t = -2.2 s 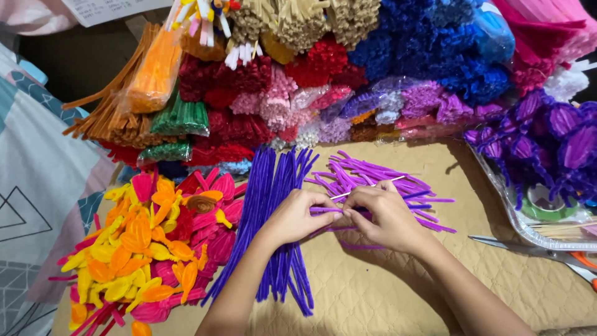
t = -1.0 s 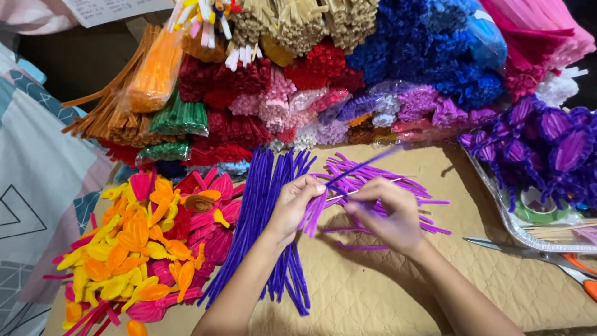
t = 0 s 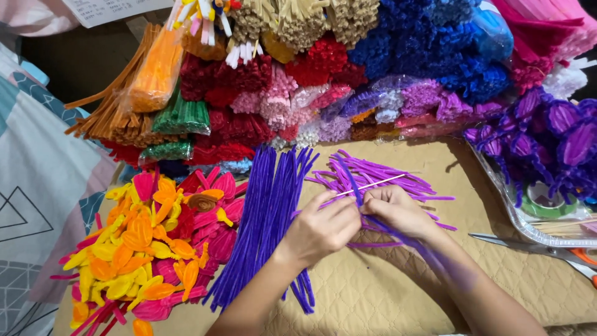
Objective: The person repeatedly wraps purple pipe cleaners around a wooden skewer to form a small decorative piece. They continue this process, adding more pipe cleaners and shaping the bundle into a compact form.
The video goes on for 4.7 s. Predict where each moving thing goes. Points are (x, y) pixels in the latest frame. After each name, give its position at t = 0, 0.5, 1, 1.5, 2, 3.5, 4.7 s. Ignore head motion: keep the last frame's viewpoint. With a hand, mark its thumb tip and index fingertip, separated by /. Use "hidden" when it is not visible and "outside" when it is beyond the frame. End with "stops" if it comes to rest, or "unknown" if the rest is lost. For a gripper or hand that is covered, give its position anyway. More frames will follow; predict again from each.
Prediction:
wooden skewer: (369, 186) (369, 186) (369, 186) (360, 191) (373, 144) (341, 204) hidden
purple and magenta pipe cleaner petal: (360, 211) (349, 212) (346, 198) (323, 174) (319, 176) (338, 217) (319, 188)
left hand: (358, 218)/(359, 219) (349, 216)/(348, 215) (345, 208)/(343, 208) (319, 175)/(323, 168) (316, 176)/(316, 171) (344, 209)/(342, 214) (318, 187)/(317, 191)
right hand: (365, 207)/(369, 217) (360, 211)/(357, 206) (355, 202)/(352, 201) (383, 191)/(376, 188) (404, 159)/(398, 150) (373, 166)/(375, 160) (360, 188)/(354, 184)

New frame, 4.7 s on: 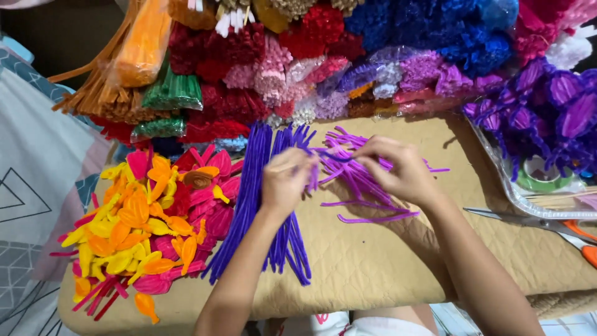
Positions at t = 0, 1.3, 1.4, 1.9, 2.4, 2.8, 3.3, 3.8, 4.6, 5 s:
wooden skewer: hidden (317, 154) (334, 154) (319, 155) (329, 182) (334, 182) (333, 170) (343, 189) (320, 211) (325, 201)
purple and magenta pipe cleaner petal: (315, 162) (324, 167) (326, 167) (324, 165) (335, 191) (337, 193) (341, 182) (355, 202) (336, 206) (342, 201)
left hand: (315, 162)/(314, 166) (313, 156)/(315, 165) (319, 166)/(325, 168) (312, 157)/(315, 165) (336, 182)/(336, 188) (341, 185)/(340, 191) (341, 184)/(320, 150) (309, 186)/(299, 162) (320, 183)/(311, 184) (324, 172)/(313, 176)
right hand: (357, 162)/(351, 158) (354, 169)/(352, 168) (360, 166)/(356, 163) (355, 166)/(352, 167) (366, 180)/(361, 198) (364, 165)/(350, 178) (343, 183)/(341, 174) (359, 196)/(354, 194) (339, 206)/(342, 207) (349, 198)/(347, 196)

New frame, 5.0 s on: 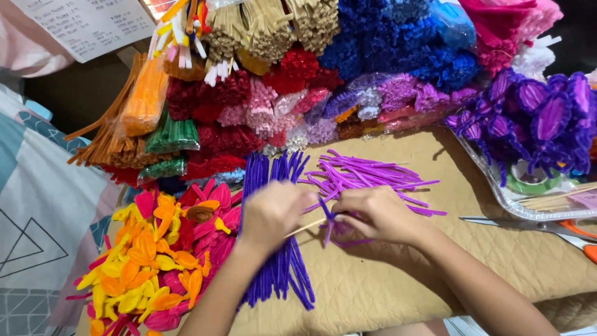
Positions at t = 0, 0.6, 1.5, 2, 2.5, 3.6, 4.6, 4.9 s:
wooden skewer: (315, 224) (299, 203) (311, 187) (318, 181) (316, 184) (324, 192) (303, 180) (332, 176)
purple and magenta pipe cleaner petal: (331, 222) (343, 196) (343, 190) (346, 186) (340, 190) (340, 198) (325, 195) (310, 201)
left hand: (311, 197)/(302, 201) (317, 180)/(316, 175) (327, 201)/(327, 199) (329, 199)/(329, 195) (318, 194)/(319, 192) (320, 194)/(317, 182) (327, 190)/(326, 188) (312, 184)/(309, 183)
right hand: (338, 219)/(336, 217) (349, 187)/(340, 185) (351, 181)/(343, 176) (355, 181)/(349, 173) (355, 186)/(348, 178) (355, 192)/(354, 193) (356, 188)/(351, 189) (363, 180)/(360, 181)

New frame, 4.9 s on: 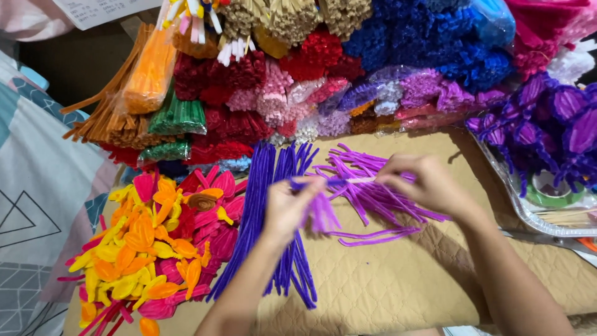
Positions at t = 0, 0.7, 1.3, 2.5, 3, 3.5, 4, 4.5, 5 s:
wooden skewer: (362, 180) (403, 160) stops
purple and magenta pipe cleaner petal: (319, 198) (341, 189) (345, 195) (355, 199) (369, 196) (400, 175) (357, 211) (339, 197) (320, 183)
left hand: (322, 180)/(320, 178) (343, 196)/(325, 164) (344, 203)/(323, 167) (354, 209)/(356, 207) (343, 203)/(347, 202) (353, 220)/(360, 213) (351, 210)/(350, 195) (332, 190)/(331, 194) (306, 171)/(304, 170)
right hand: (379, 181)/(375, 182) (351, 201)/(348, 198) (355, 207)/(352, 201) (361, 203)/(356, 198) (378, 186)/(373, 185) (417, 157)/(415, 156) (361, 200)/(357, 194) (369, 195)/(367, 194) (371, 198)/(366, 188)

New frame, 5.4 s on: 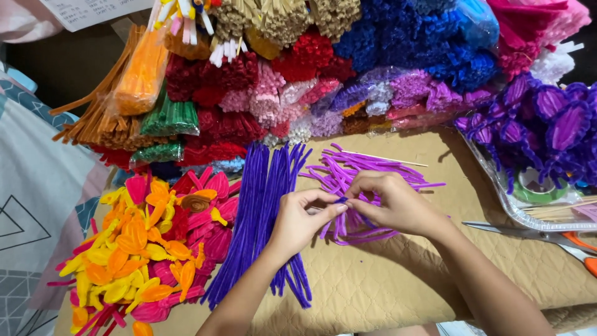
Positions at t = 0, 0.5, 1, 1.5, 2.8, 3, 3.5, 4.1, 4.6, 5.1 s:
purple and magenta pipe cleaner petal: (342, 207) (343, 209) (336, 216) (349, 238) (311, 204) (333, 215) (342, 228) (339, 228) (323, 208) (307, 203)
left hand: (343, 211)/(340, 200) (346, 213)/(341, 234) (346, 224)/(355, 227) (364, 251)/(371, 264) (329, 196)/(340, 173) (348, 220)/(349, 233) (358, 237)/(363, 211) (354, 239)/(360, 233) (342, 205)/(355, 224) (321, 192)/(335, 168)
right hand: (351, 205)/(346, 202) (353, 204)/(351, 207) (344, 213)/(340, 209) (354, 223)/(335, 212) (348, 201)/(334, 196) (350, 202)/(342, 186) (346, 223)/(347, 219) (349, 221)/(342, 218) (351, 195)/(346, 186) (339, 201)/(330, 199)

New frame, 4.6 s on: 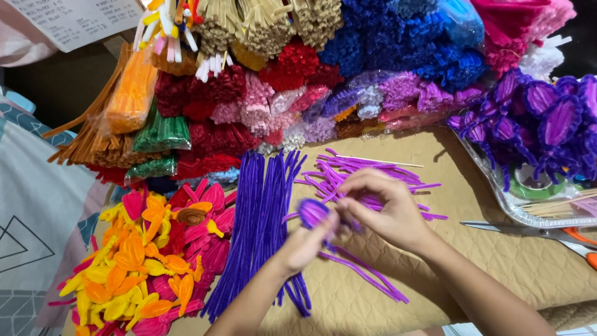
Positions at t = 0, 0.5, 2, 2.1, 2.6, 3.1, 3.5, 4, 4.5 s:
purple and magenta pipe cleaner petal: (316, 216) (299, 212) (290, 213) (290, 216) (298, 208) (310, 235) (313, 254) (337, 264) (327, 261)
left hand: (336, 211)/(350, 230) (312, 200)/(327, 175) (308, 200)/(325, 173) (310, 201)/(327, 175) (313, 202)/(306, 178) (323, 226)/(328, 222) (329, 242)/(325, 246) (342, 266)/(334, 272) (339, 262)/(329, 268)
right hand: (342, 202)/(337, 193) (330, 209)/(321, 207) (320, 219)/(315, 209) (320, 219)/(316, 212) (330, 209)/(327, 206) (334, 220)/(331, 219) (337, 234)/(337, 235) (353, 228)/(341, 225) (356, 232)/(353, 233)

